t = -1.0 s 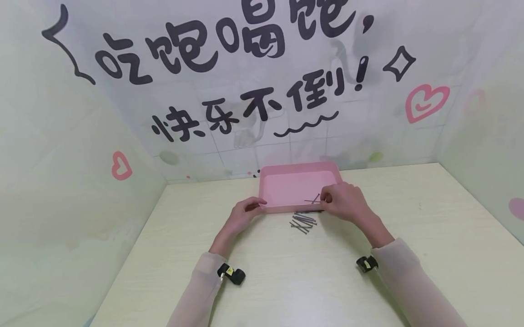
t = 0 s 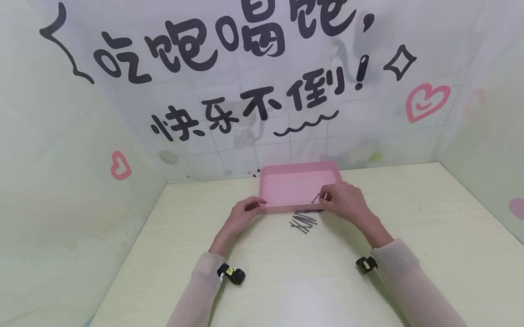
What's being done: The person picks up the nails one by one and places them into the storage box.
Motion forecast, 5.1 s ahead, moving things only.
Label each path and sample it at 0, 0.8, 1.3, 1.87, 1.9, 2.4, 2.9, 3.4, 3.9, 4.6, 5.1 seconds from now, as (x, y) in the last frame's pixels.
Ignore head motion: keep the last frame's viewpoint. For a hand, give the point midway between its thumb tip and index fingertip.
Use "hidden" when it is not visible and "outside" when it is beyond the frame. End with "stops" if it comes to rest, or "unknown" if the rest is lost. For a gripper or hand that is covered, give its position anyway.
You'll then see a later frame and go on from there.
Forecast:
thin metal nail: hidden hidden hidden (301, 220) (301, 220) (301, 218) (307, 207) (313, 201) (317, 199) hidden hidden
right hand: (313, 200) (301, 222) (302, 228) (303, 225) (303, 225) (302, 221) (309, 210) (316, 202) (319, 199) (318, 197) (309, 205)

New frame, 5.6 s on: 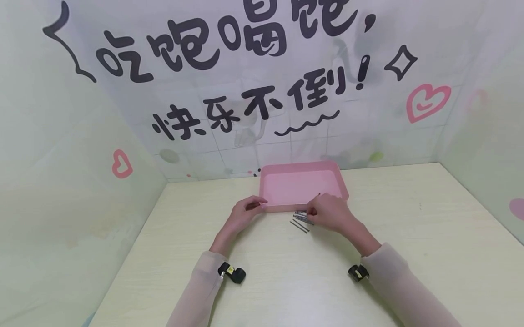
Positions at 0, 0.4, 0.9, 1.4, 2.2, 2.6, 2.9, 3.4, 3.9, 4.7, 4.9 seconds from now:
thin metal nail: (298, 227) (298, 227) (298, 226) (297, 226) (297, 224) (298, 219) (299, 217) (301, 212) (304, 208) (310, 201) (311, 200)
right hand: (301, 217) (297, 228) (299, 229) (305, 226) (303, 224) (304, 221) (305, 219) (306, 215) (306, 210) (312, 204) (313, 203)

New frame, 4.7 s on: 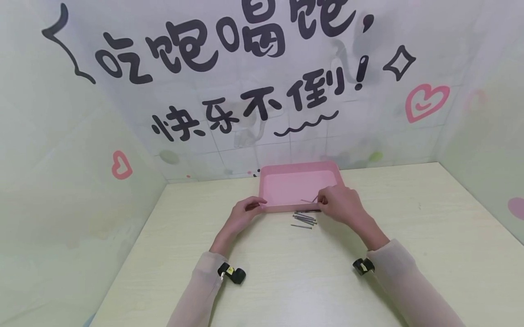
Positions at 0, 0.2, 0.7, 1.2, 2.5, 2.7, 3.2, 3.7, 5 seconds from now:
right hand: (311, 204) (313, 203) (317, 202) (318, 200) (309, 204) (304, 212) (302, 225) stops

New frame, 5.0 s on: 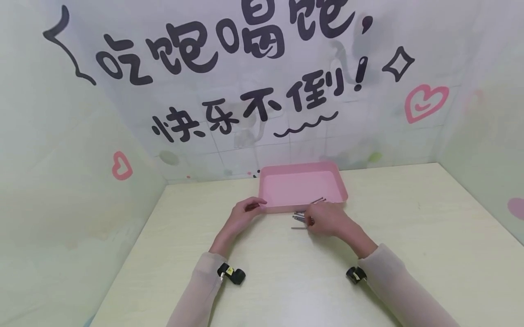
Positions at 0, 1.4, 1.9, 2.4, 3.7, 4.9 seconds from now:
thin metal nail: (300, 228) (302, 212) (305, 208) (308, 203) (316, 196) hidden
right hand: (303, 227) (306, 214) (306, 210) (309, 206) (319, 199) (315, 200)

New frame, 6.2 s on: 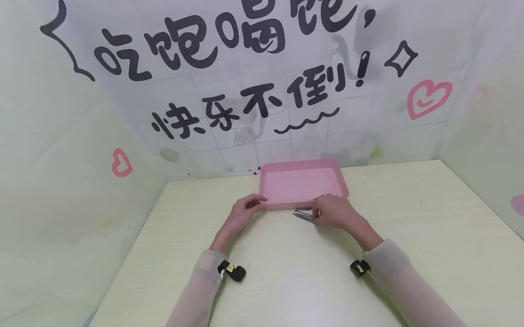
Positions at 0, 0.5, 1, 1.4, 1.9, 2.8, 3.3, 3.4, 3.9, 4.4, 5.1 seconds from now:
thin metal nail: hidden hidden (306, 217) (306, 216) (305, 213) (306, 203) (308, 199) (310, 198) (315, 193) (318, 191) hidden
right hand: (309, 220) (310, 221) (312, 220) (312, 218) (310, 214) (310, 207) (312, 203) (312, 202) (318, 198) stops

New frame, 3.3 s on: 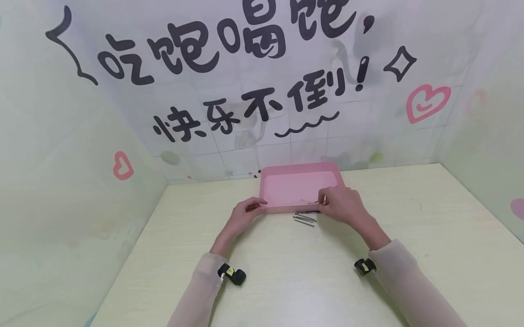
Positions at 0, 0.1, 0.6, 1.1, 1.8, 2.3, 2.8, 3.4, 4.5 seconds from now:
thin metal nail: (309, 202) (310, 201) (315, 196) (318, 194) hidden hidden hidden hidden hidden
right hand: (312, 206) (313, 205) (319, 201) (322, 198) (322, 198) (313, 203) (304, 222) (305, 226) (312, 224)

